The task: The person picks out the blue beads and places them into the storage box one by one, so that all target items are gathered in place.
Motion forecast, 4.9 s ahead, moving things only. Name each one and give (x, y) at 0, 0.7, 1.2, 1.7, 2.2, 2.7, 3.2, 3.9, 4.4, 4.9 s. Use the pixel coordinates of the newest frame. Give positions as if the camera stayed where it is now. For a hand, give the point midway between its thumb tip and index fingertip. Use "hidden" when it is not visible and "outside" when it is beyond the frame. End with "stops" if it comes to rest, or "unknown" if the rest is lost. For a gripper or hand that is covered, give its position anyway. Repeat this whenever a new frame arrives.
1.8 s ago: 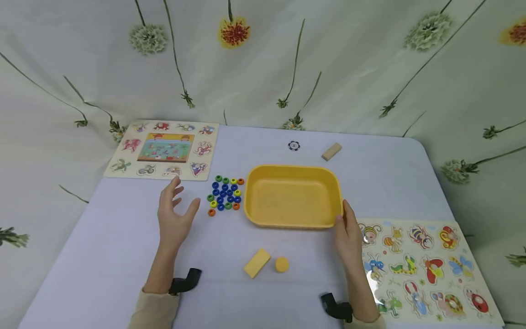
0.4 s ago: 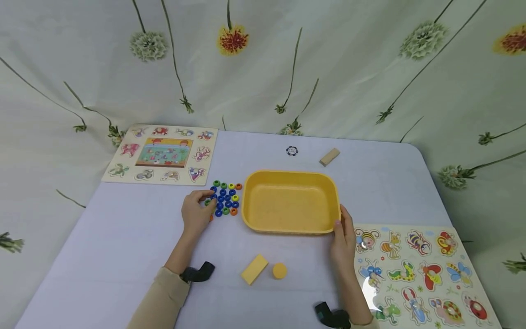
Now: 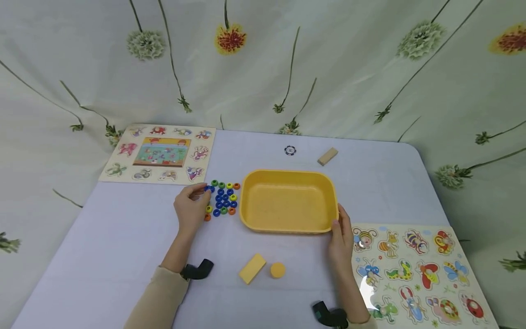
blue bead: (208, 188) (302, 184) (312, 195) (316, 203) stops
blue bead: (212, 190) (212, 190) (212, 190) (212, 190) (212, 190) (212, 190) (212, 190) (212, 189) (207, 185) (265, 173)
left hand: (200, 186) (292, 185) (303, 197) (306, 202) (301, 195) (202, 173) (193, 182) (201, 187) (199, 184) (256, 173)

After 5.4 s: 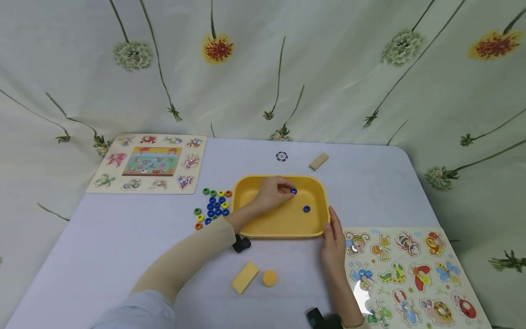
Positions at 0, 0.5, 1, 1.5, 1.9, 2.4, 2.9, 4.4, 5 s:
blue bead: (293, 191) (298, 202) (298, 206) stops
blue bead: (210, 207) (210, 207) (210, 207) (210, 207) (210, 207) (210, 207) (208, 206) (251, 184) (290, 197)
left hand: (285, 191) (289, 202) (288, 201) (229, 191) (188, 194) (199, 203) (200, 204) (242, 184) (281, 200)

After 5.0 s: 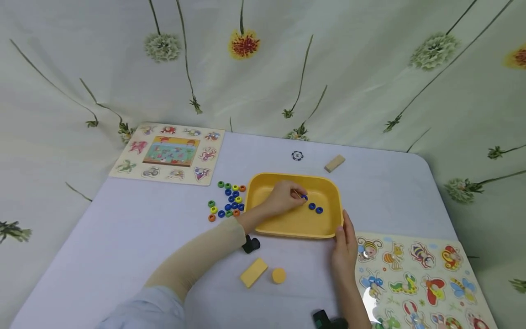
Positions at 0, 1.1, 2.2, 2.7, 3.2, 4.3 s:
blue bead: (305, 196) (294, 213) stops
blue bead: (221, 214) (221, 214) (221, 214) (221, 212) (221, 197) (296, 193)
left hand: (296, 199) (288, 201) (213, 210) (212, 212) (215, 196) (287, 195)

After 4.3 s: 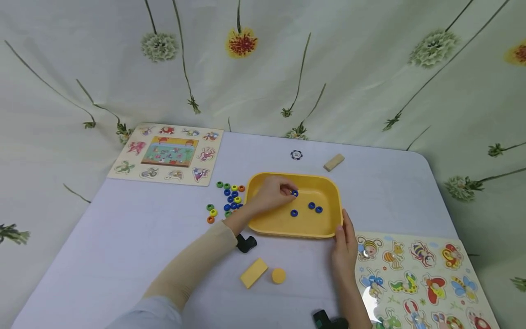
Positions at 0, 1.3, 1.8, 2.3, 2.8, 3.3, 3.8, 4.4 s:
blue bead: (295, 193) (303, 203) stops
blue bead: (227, 207) (227, 207) (227, 207) (227, 207) (227, 206) (225, 204) (226, 189) (282, 187)
left hand: (286, 195) (285, 199) (216, 187) (213, 195) (216, 204) (216, 204) (217, 189) (273, 188)

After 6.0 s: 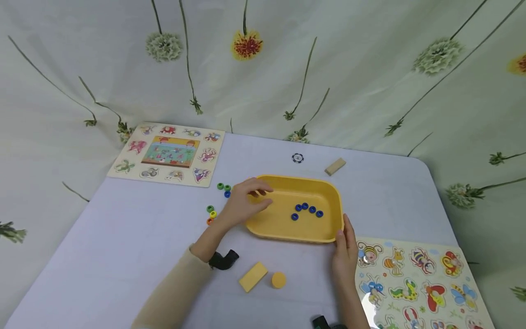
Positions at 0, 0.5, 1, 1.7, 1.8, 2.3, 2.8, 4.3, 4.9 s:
blue bead: (227, 195) (227, 195) (229, 194) (224, 188) (225, 181) (276, 185) (293, 201) (299, 206) (299, 206)
left hand: (262, 195) (214, 185) (218, 192) (217, 187) (218, 181) (267, 186) (283, 201) (218, 194) (222, 201)

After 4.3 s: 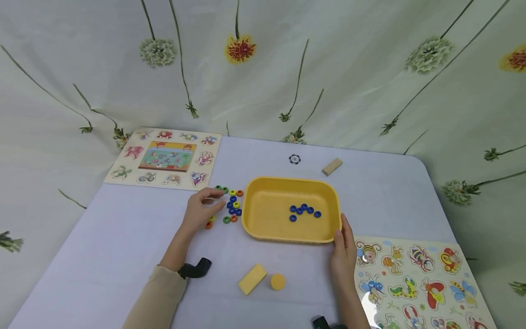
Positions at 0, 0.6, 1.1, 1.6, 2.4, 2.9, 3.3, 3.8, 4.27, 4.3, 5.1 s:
blue bead: (229, 205) (230, 205) (234, 194) (283, 198) (292, 212) stops
blue bead: (233, 211) (233, 211) (233, 211) (233, 211) (233, 211) (233, 211) (233, 211) (233, 211) (233, 210) (233, 210) (245, 188)
left hand: (215, 197) (220, 204) (226, 194) (273, 200) (283, 209) (232, 195) (217, 199) (221, 208) (224, 210) (224, 210) (236, 188)

